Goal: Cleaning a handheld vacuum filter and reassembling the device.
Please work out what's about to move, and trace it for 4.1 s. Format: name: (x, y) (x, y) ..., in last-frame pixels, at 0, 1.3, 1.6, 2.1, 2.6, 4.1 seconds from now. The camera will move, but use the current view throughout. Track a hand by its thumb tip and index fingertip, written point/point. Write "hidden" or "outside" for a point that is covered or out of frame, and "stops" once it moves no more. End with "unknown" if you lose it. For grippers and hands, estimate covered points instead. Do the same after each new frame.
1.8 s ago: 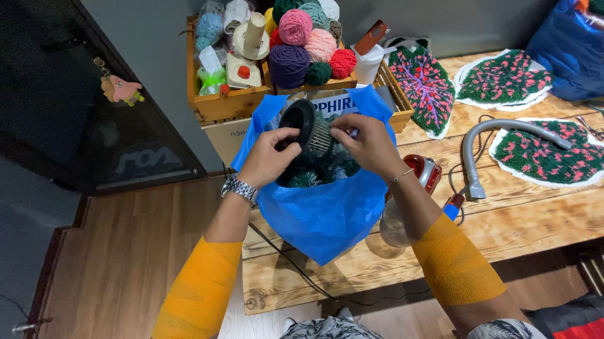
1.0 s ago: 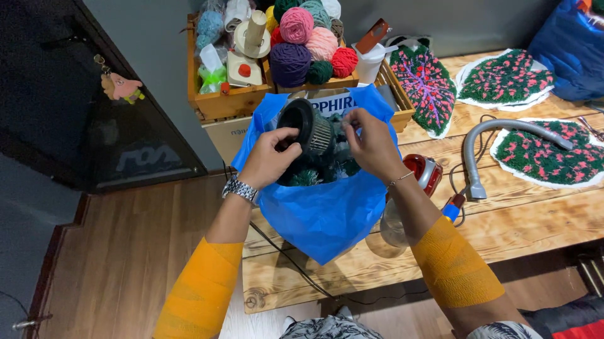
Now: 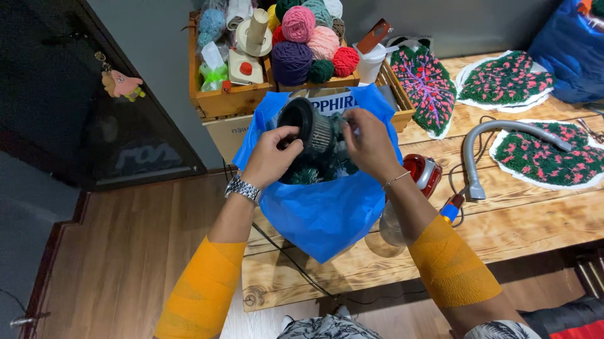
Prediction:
left hand: (303, 144)/(303, 131) (305, 137)/(307, 137) (303, 134)/(306, 135) (307, 137)/(305, 133) (296, 125)/(297, 138) (308, 132)/(304, 144)
right hand: (343, 126)/(345, 119) (320, 137)/(321, 131) (331, 130)/(339, 126) (320, 136)/(322, 128) (345, 127)/(349, 125) (334, 130)/(335, 124)

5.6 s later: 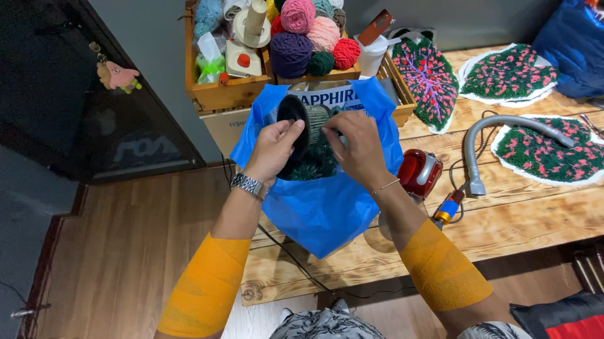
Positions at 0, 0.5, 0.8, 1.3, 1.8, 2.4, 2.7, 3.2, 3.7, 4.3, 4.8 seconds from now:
left hand: (301, 124)/(302, 137) (294, 120)/(300, 128) (293, 118)/(302, 132) (284, 114)/(300, 127) (292, 124)/(295, 123) (293, 120)/(304, 125) (293, 119)/(302, 125) (290, 116)/(300, 126) (292, 116)/(299, 129) (290, 113)/(298, 127) (282, 110)/(293, 126)
right hand: (324, 135)/(326, 129) (323, 143)/(325, 136) (315, 144)/(315, 136) (327, 134)/(330, 124) (328, 135)/(333, 125) (336, 120)/(339, 117) (337, 118)/(340, 116) (326, 129)/(329, 125) (326, 127)/(328, 123) (320, 134)/(325, 131) (314, 139)/(318, 128)

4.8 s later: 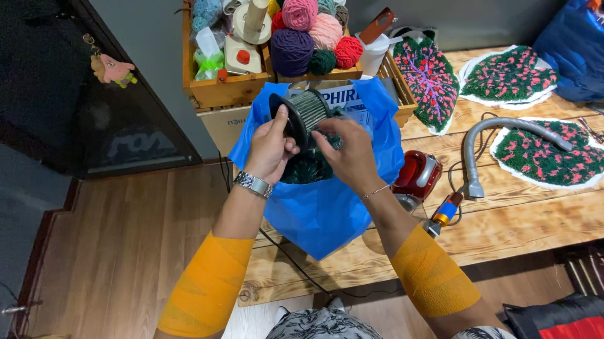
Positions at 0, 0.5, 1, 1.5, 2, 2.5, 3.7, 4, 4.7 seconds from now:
left hand: (282, 108)/(293, 124) (287, 118)/(287, 122) (286, 114)/(298, 122) (292, 118)/(294, 122) (289, 116)/(299, 125) (289, 117)/(300, 123) (284, 116)/(290, 132) (289, 117)/(297, 130) (265, 115)/(281, 128)
right hand: (314, 137)/(319, 126) (335, 133)/(338, 127) (329, 129)/(332, 124) (319, 134)/(319, 126) (315, 137)/(316, 130) (319, 133)/(323, 123) (335, 125)/(341, 122) (328, 128)/(330, 121) (321, 139)/(325, 131)

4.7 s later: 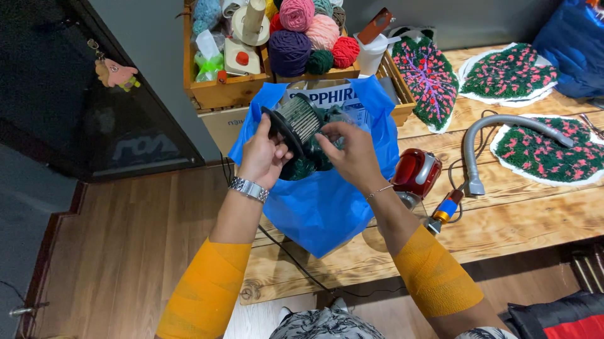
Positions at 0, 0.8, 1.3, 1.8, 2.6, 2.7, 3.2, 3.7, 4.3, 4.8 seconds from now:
left hand: (265, 115)/(280, 128) (265, 116)/(277, 128) (266, 119)/(277, 127) (272, 115)/(277, 121) (259, 112)/(283, 126) (272, 117)/(284, 125) (283, 122)/(283, 133) (287, 118)/(297, 126) (290, 119)/(297, 126) (286, 120)/(292, 130)
right hand: (319, 138)/(324, 130) (326, 132)/(326, 132) (319, 132)/(322, 129) (313, 139)/(312, 138) (326, 127)/(327, 126) (326, 126)/(328, 127) (328, 135)/(333, 137) (312, 132)/(314, 126) (312, 135)/(315, 131) (330, 131)/(337, 128)

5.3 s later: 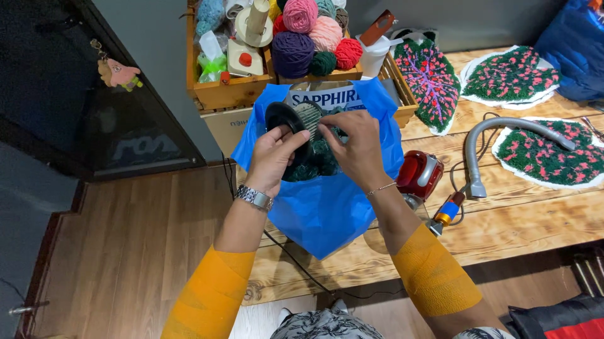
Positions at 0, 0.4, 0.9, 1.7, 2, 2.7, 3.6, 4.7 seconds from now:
black pleated vacuum filter: (294, 122) (293, 121) (295, 122) (298, 127) (296, 125) (293, 129) (298, 128) (276, 119)
left hand: (304, 133)/(304, 130) (305, 137)/(302, 128) (311, 144)/(306, 125) (292, 121)/(299, 135) (294, 121)/(300, 134) (299, 127)/(299, 139) (281, 120)/(286, 132) (245, 109)/(265, 124)
right hand: (321, 130)/(322, 122) (335, 126)/(339, 123) (322, 128)/(324, 122) (330, 134)/(332, 129) (318, 138)/(320, 133) (321, 129)/(326, 127) (331, 139)/(334, 125) (353, 133)/(351, 125)

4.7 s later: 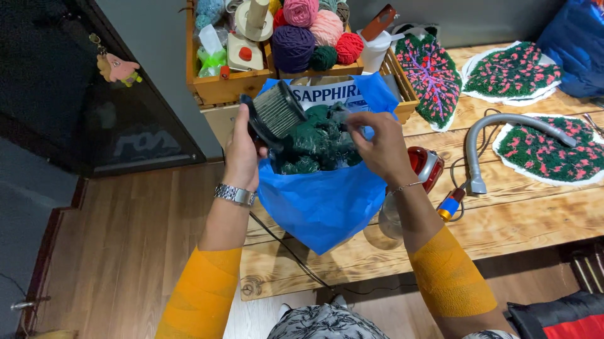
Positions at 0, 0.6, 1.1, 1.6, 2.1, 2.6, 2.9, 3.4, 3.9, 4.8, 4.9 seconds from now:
black pleated vacuum filter: (274, 115) (263, 99) (263, 95) (296, 108) (343, 123) (431, 154) (458, 186) (471, 212) (459, 213) (454, 211) (453, 211)
clear plastic vacuum dust cup: (393, 218) (393, 218) (393, 218) (393, 218) (393, 218) (478, 244) (551, 243) (601, 253) (598, 251) stops
left hand: (243, 106)/(263, 120) (227, 87)/(247, 99) (225, 82)/(247, 90) (264, 99)/(273, 100) (318, 132)/(332, 131) (410, 169)/(413, 160) (465, 219)/(448, 195) (470, 245)/(475, 217) (454, 243)/(460, 218) (457, 252)/(433, 184) (456, 250)/(433, 185)
right hand: (352, 129)/(349, 121) (373, 106)/(395, 96) (391, 101)/(391, 103) (431, 103)/(428, 106) (438, 205)/(439, 214) (427, 252)/(416, 229) (453, 245)/(437, 216) (465, 227)/(454, 216) (466, 226)/(454, 207) (470, 224)/(451, 201) (472, 221)/(454, 199)

